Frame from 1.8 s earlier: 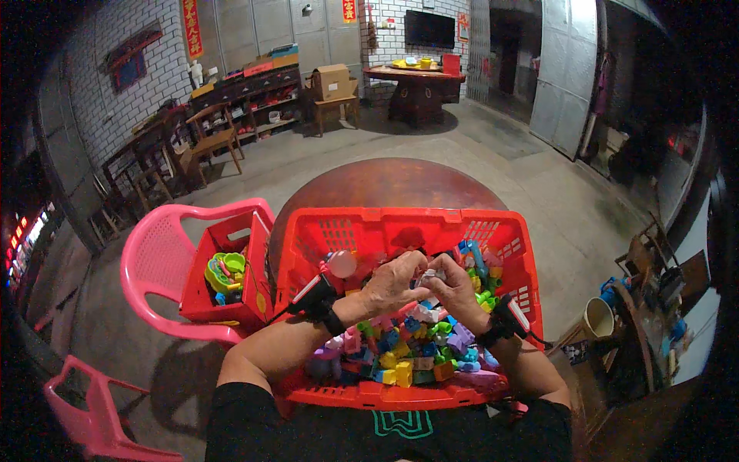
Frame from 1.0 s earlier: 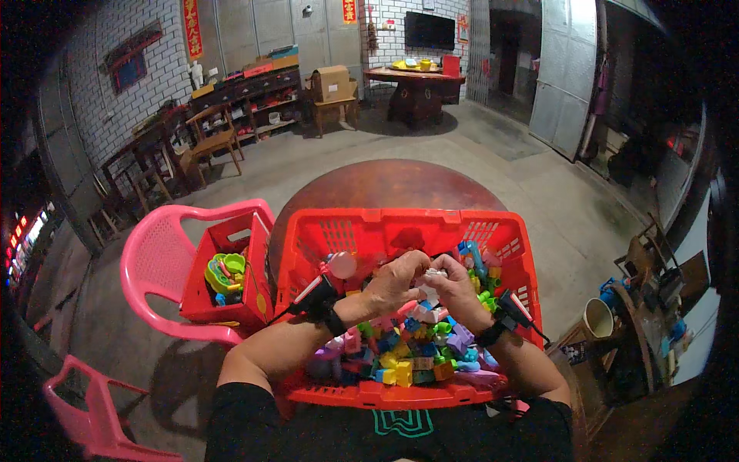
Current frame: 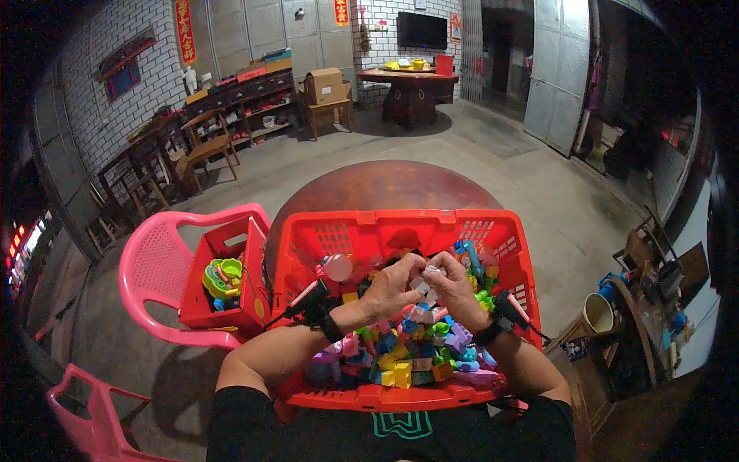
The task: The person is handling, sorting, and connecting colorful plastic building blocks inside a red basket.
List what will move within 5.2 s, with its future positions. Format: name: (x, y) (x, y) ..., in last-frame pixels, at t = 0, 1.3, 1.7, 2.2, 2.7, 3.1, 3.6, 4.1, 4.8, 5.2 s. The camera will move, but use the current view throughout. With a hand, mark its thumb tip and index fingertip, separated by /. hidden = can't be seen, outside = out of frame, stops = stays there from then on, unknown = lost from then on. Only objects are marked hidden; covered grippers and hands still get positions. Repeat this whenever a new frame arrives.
left hand: (424, 294)/(423, 269) (424, 294)/(426, 262) (425, 293)/(427, 263) (423, 295)/(426, 264) (422, 295)/(431, 261) (424, 285)/(425, 268) (423, 280)/(420, 268) (424, 282)/(423, 267) (425, 288)/(425, 270) (422, 278)/(424, 265)

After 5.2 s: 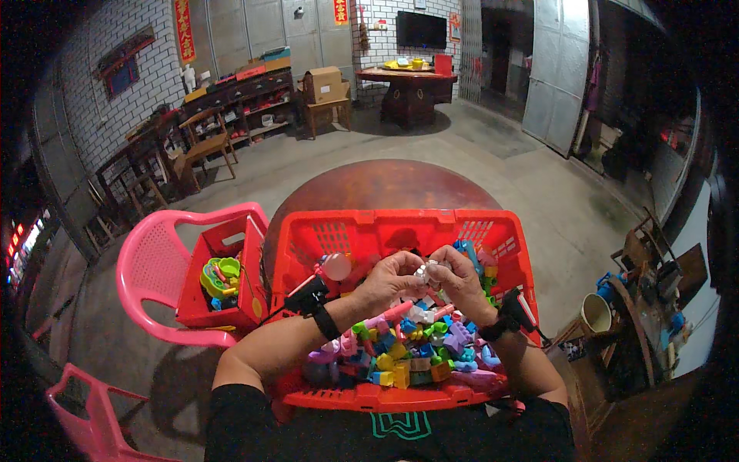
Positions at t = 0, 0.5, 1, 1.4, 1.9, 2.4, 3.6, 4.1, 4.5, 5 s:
small white building block: (420, 273) (415, 269) (418, 265) (418, 272) (418, 273) (421, 282) (419, 278) (427, 281) (411, 250) (238, 228)
crumpled white wipe: (433, 267) (428, 273) (434, 264) (428, 267) (446, 256) (433, 272) stops
left hand: (421, 278)/(423, 265) (417, 272)/(418, 260) (413, 260)/(421, 256) (416, 259)/(421, 264) (412, 256)/(423, 278) (422, 267)/(435, 283) (424, 287)/(426, 257) (427, 297)/(435, 257) (413, 258)/(409, 241) (241, 224)/(237, 215)
right hand: (431, 268)/(430, 267) (425, 276)/(427, 264) (434, 265)/(433, 261) (426, 274)/(427, 267) (448, 255)/(445, 252) (429, 276)/(431, 271) (429, 274)/(432, 268) (432, 268)/(432, 266) (437, 279)/(439, 273) (437, 279)/(439, 271)

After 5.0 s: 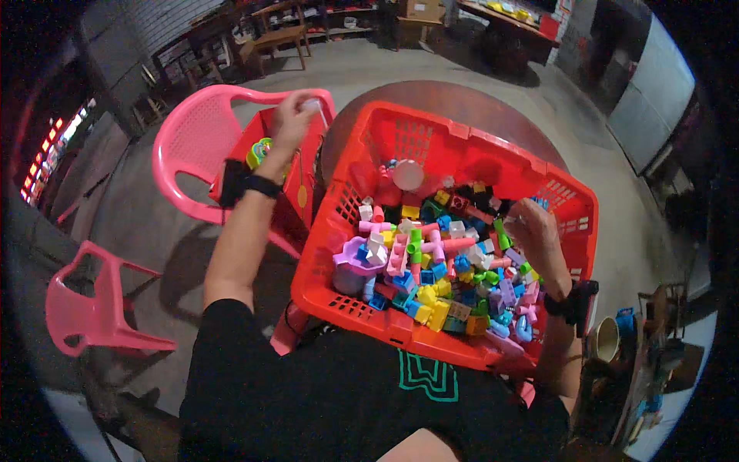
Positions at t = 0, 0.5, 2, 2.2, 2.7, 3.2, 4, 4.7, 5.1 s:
crumpled white wipe: (513, 221) (506, 219) (510, 213) (529, 202) (528, 205) (531, 203) (523, 208) (522, 200) (500, 205)
white plastic ball: (408, 174) (408, 174) (497, 217) (507, 219) (521, 234) (509, 204) (510, 221) (506, 207) (491, 200)
left hand: (316, 103)/(313, 93) (290, 133)/(283, 115) (496, 198)/(506, 202) (505, 220)/(507, 199) (505, 254)/(534, 238) (508, 218)/(515, 185) (499, 247)/(516, 204) (501, 226)/(512, 191) (499, 221)/(500, 189)
right hand: (511, 226)/(517, 220) (507, 224)/(511, 217) (510, 221)/(517, 204) (524, 209)/(527, 196) (525, 205)/(521, 199) (530, 206)/(532, 194) (526, 209)/(520, 200) (524, 210)/(526, 194) (497, 224)/(498, 209)

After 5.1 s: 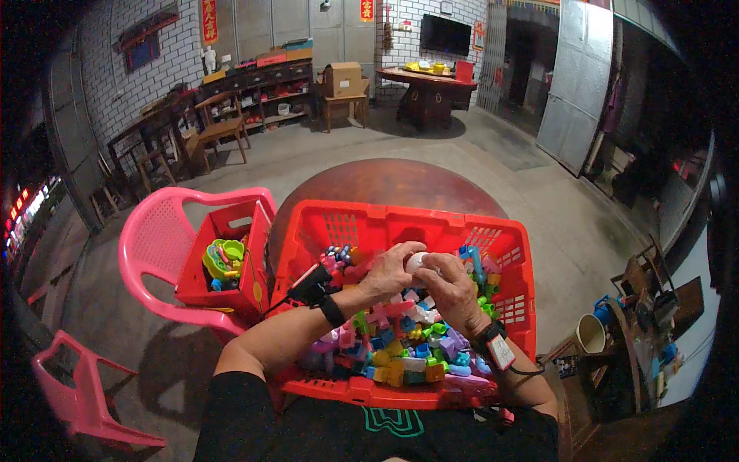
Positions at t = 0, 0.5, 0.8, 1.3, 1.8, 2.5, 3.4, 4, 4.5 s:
crumpled white wipe: (424, 266) (425, 263) (425, 262) (426, 259) (451, 260) (448, 257) (433, 259) (443, 257) (416, 265)
white plastic ball: (416, 263) (428, 265) (438, 274) (423, 270) (422, 262) (438, 280) (424, 272) (437, 284) (418, 260)
left hand: (429, 278)/(425, 249) (431, 283)/(428, 241) (436, 292)/(447, 258) (425, 261)/(424, 258) (429, 279)/(424, 247) (431, 300)/(453, 272) (432, 280)/(429, 257) (432, 301)/(445, 266) (426, 278)/(419, 246)
right hand: (426, 282)/(421, 270) (448, 255)/(438, 249) (450, 258)/(436, 252) (436, 272)/(430, 261) (445, 265)/(442, 255) (450, 256)/(446, 252) (439, 271)/(435, 255) (450, 259)/(440, 256) (426, 285)/(421, 272)

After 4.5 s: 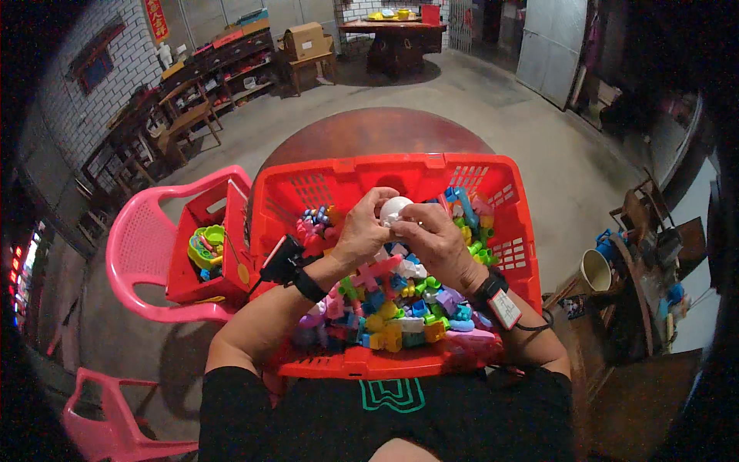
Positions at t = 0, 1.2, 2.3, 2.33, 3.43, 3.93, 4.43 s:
crumpled white wipe: (394, 219) (414, 226) (435, 204) (436, 203) (425, 199) (415, 194) (396, 217)
white plastic ball: (397, 213) (393, 205) (421, 230) (421, 229) (417, 232) (412, 222) (397, 223)
left hand: (409, 231)/(397, 197) (396, 202)/(394, 190) (417, 247)/(435, 215) (419, 249)/(433, 211) (419, 251)/(420, 211) (417, 243)/(412, 203) (412, 246)/(410, 223)
right hand: (409, 239)/(400, 226) (412, 234)/(405, 219) (436, 207)/(424, 205) (436, 207)/(425, 204) (430, 206)/(417, 206) (433, 208)/(422, 201) (412, 234)/(407, 218)

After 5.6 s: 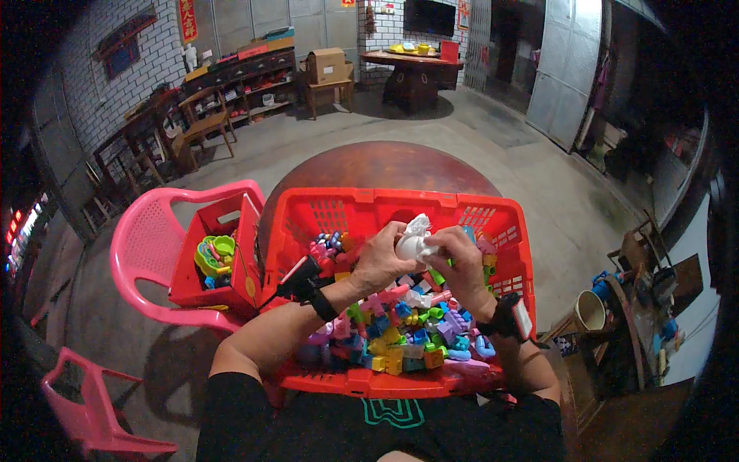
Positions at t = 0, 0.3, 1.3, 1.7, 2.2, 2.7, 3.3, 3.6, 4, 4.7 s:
crumpled white wipe: (421, 230) (409, 249) (443, 240) (418, 241) (423, 240) (434, 242) (430, 236) (411, 246) (426, 241) (434, 246)
white plastic ball: (412, 248) (406, 255) (426, 257) (409, 251) (417, 256) (428, 267) (422, 259) (410, 256) (420, 261) (431, 276)
left hand: (423, 263)/(412, 232) (423, 272)/(414, 239) (429, 280)/(432, 235) (422, 269)/(419, 235) (424, 273)/(417, 236) (430, 287)/(433, 246) (425, 276)/(419, 241) (425, 275)/(421, 240) (422, 278)/(427, 238) (427, 296)/(443, 262)
right hand: (430, 256)/(432, 242) (415, 272)/(416, 261) (447, 238)/(438, 237) (424, 266)/(421, 253) (428, 255)/(428, 244) (437, 242)/(425, 247) (434, 253)/(434, 242) (414, 276)/(413, 263) (430, 255)/(429, 243) (436, 245)/(426, 249)

